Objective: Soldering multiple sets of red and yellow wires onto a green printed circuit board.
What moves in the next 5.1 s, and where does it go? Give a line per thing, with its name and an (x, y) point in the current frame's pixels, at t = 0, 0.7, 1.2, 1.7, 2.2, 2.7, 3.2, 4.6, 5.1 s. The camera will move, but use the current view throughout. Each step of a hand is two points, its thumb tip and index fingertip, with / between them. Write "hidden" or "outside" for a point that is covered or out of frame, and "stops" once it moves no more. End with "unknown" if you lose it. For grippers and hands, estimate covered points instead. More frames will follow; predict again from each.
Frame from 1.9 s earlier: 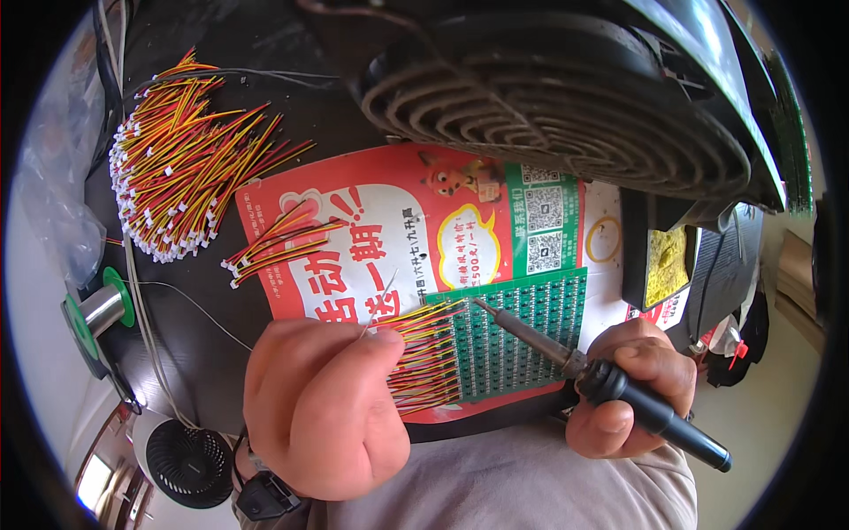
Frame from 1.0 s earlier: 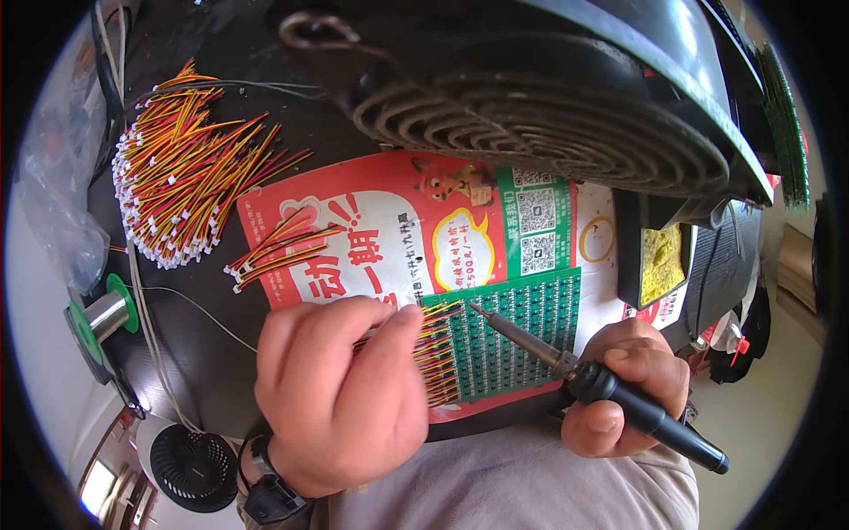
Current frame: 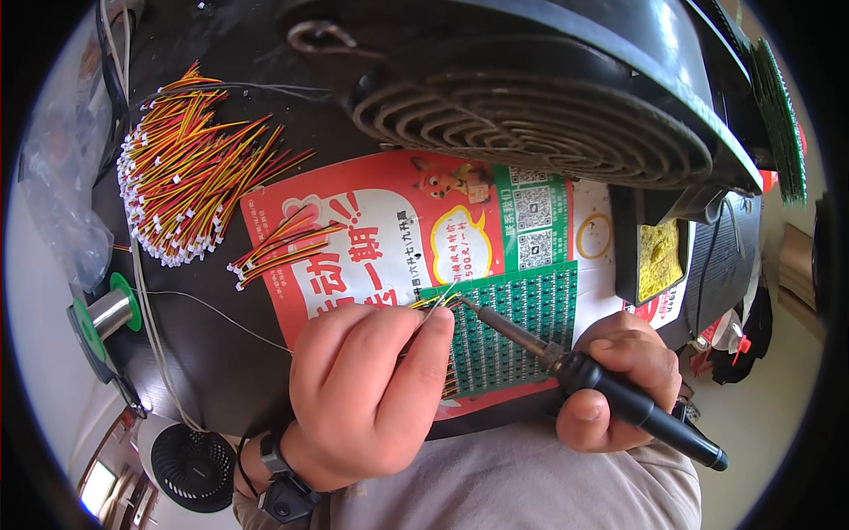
black soldering iron: (586, 377) (579, 375) (591, 383) (756, 373) (718, 338) (678, 342) (725, 399) (640, 403) (621, 375)
thin silver solder wire: (263, 338) (264, 344) (261, 346) (253, 342) (248, 341) (247, 351) (240, 345) (220, 359) (220, 359)
left hand: (420, 347)/(431, 313) (425, 332)/(430, 318) (406, 336)/(434, 312) (418, 330)/(425, 309) (414, 315)/(432, 298) (409, 317)/(424, 305) (415, 319)/(426, 302) (209, 291)/(208, 244) (425, 415)/(426, 393)

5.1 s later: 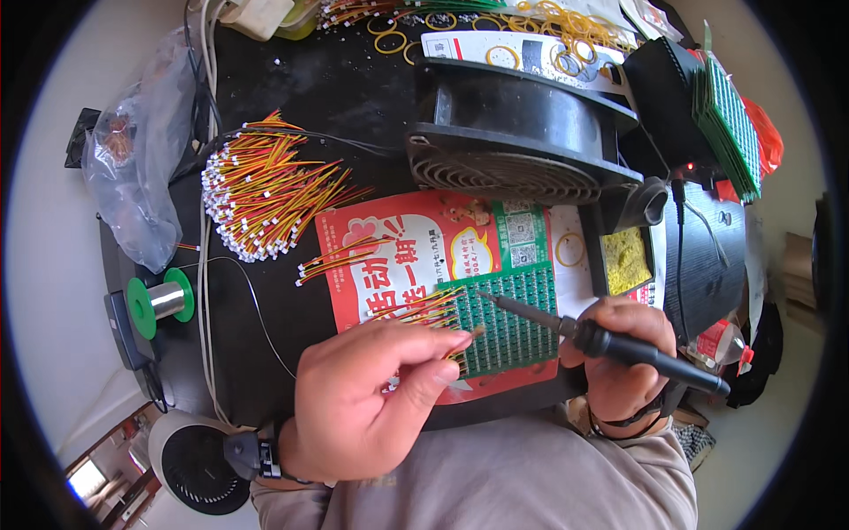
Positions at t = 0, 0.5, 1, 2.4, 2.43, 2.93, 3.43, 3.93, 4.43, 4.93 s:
black soldering iron: (593, 339) (627, 340) (567, 352) (567, 352) (567, 352) (563, 352) (557, 350) (569, 352) (557, 352) (555, 352)
red and yellow wire with white plug: (462, 344) (443, 325) (464, 324) (466, 324) (466, 324) (455, 332) (463, 323) stops
left hand: (446, 366)/(447, 348) (443, 348)/(441, 328) (433, 330)/(445, 311) (431, 332)/(445, 310) (431, 332)/(446, 311) (431, 339)/(447, 320) (434, 334)/(447, 315) stops
right hand: (629, 397)/(600, 313) (637, 350)/(638, 310) (541, 375)/(578, 330) (538, 379)/(577, 331) (540, 378)/(579, 331) (539, 377)/(581, 333) (531, 373)/(572, 330) (543, 372)/(584, 331) (534, 370)/(573, 334) (531, 370)/(572, 335)

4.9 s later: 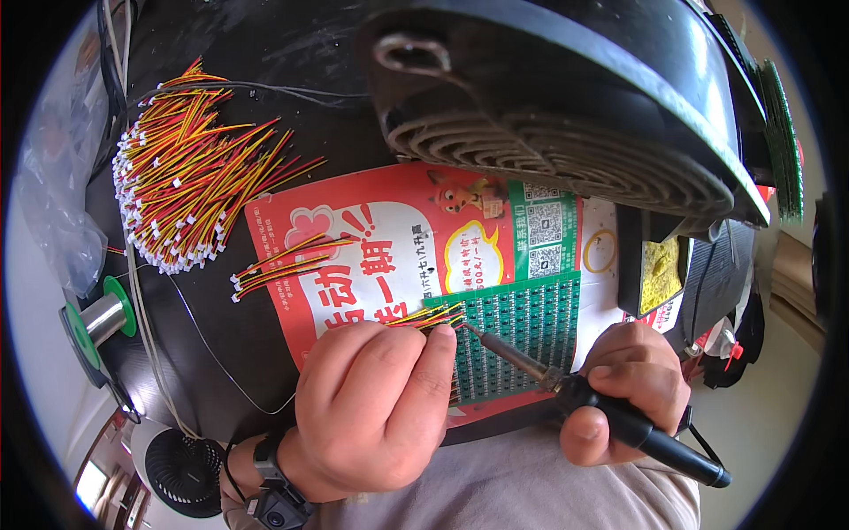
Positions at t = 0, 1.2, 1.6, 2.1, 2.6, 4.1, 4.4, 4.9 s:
black soldering iron: (576, 395) (622, 404) (627, 403) (611, 402) (600, 397) (572, 394) (591, 401) (575, 400)
red and yellow wire with white plug: (451, 322) hidden (411, 312) (411, 312) (411, 312) hidden hidden hidden
red and yellow wire with white plug: hidden (280, 272) (294, 262) (443, 376) (440, 348) (452, 327) (456, 328) (449, 331)
left hand: (411, 353)/(438, 330) (377, 345)/(391, 326) (235, 283)/(236, 258) (402, 386)/(404, 381) (415, 373)/(430, 369) (413, 358)/(443, 335) (415, 358)/(446, 335) (420, 362)/(443, 342)
right hand: (544, 416)/(598, 373) (620, 449)/(642, 380) (638, 443)/(645, 374) (599, 430)/(634, 370) (578, 416)/(624, 370) (542, 416)/(594, 372) (561, 425)/(611, 380) (550, 417)/(599, 377)

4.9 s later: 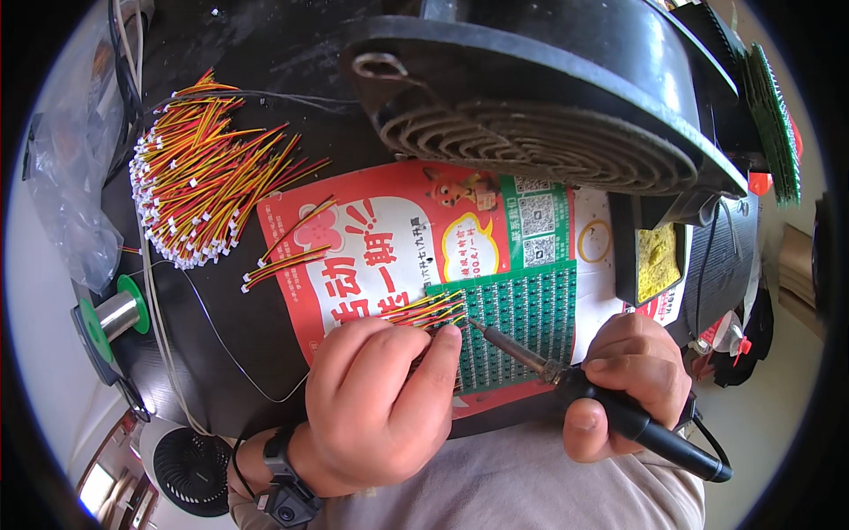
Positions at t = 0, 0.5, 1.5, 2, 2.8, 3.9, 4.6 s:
black soldering iron: (573, 387) (571, 386) (577, 388) (570, 386) (595, 397) (609, 393) (603, 401)
red and yellow wire with white plug: (287, 262) (287, 262) (287, 262) (287, 262) (287, 262) (273, 244) (360, 310)
left hand: (424, 353)/(445, 332) (422, 353)/(446, 330) (419, 356)/(443, 336) (422, 357)/(445, 333) (425, 349)/(448, 331) (249, 269)/(255, 243) (389, 372)/(364, 303)
right hand: (549, 405)/(596, 364) (544, 403)/(594, 362) (551, 407)/(601, 365) (547, 405)/(594, 364) (576, 418)/(620, 374) (597, 398)/(635, 365) (582, 407)/(627, 374)

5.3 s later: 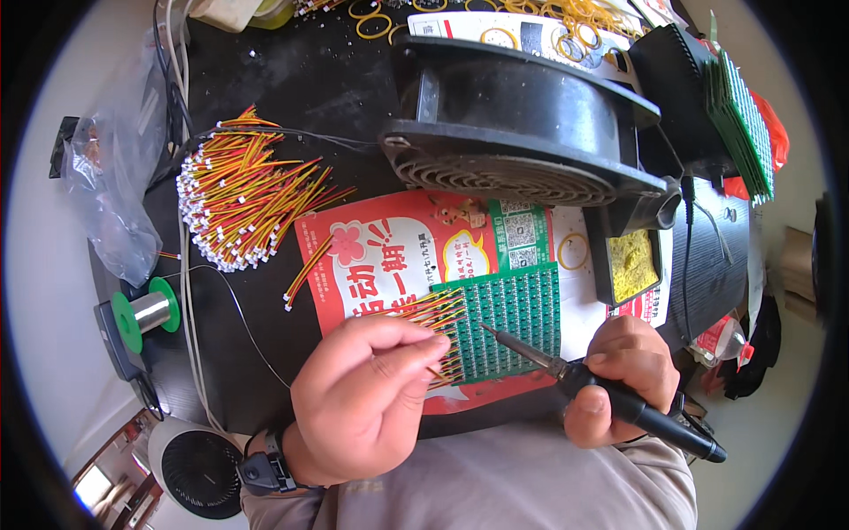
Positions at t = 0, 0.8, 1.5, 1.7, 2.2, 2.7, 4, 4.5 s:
black soldering iron: (578, 380) (562, 374) (555, 374) (567, 375) (555, 372) (566, 380) (550, 375) (564, 375)
red and yellow wire with white plug: (432, 368) (454, 328) stops
left hand: (419, 362)/(440, 338) (430, 353)/(447, 333) stops
right hand: (563, 389)/(600, 360) (544, 391)/(583, 354) (535, 390)/(575, 355) (547, 391)/(588, 354) (536, 388)/(574, 351) (543, 391)/(580, 355) (538, 390)/(578, 353) (545, 394)/(588, 359)

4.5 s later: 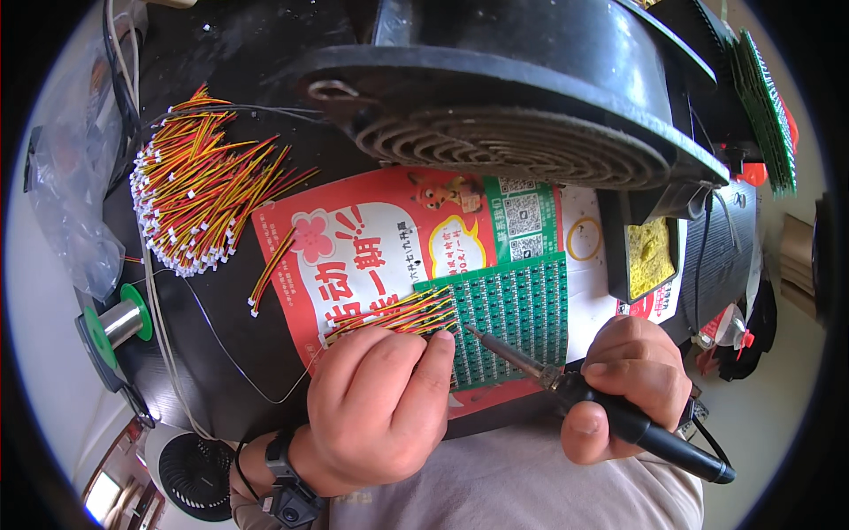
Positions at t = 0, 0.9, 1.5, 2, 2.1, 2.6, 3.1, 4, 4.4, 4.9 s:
black soldering iron: (572, 390) (559, 389) (584, 398) (591, 389) (592, 388) (589, 393) (581, 393) (568, 388) (564, 387) (562, 385)
red and yellow wire with white plug: (442, 327) (443, 327) (393, 335) (393, 335) (393, 335) hidden hidden hidden hidden hidden
red and yellow wire with white plug: (272, 268) (272, 268) (272, 268) (276, 268) (276, 267) (274, 300) (428, 375) (440, 329) (443, 325) (444, 323)
left hand: (419, 357)/(437, 338) (424, 356)/(444, 336) (425, 345)/(442, 325) (259, 322)/(243, 303) (257, 316)/(241, 302) (287, 350)/(283, 314) (411, 376)/(436, 366) (417, 353)/(430, 339) (415, 353)/(430, 335) (412, 355)/(433, 332)
right hand: (549, 409)/(600, 371) (538, 402)/(584, 364) (569, 413)/(610, 373) (581, 397)/(615, 365) (581, 394)/(615, 362) (571, 402)/(612, 373) (562, 401)/(607, 372) (548, 403)/(591, 367) (542, 401)/(587, 363) (539, 401)/(587, 364)

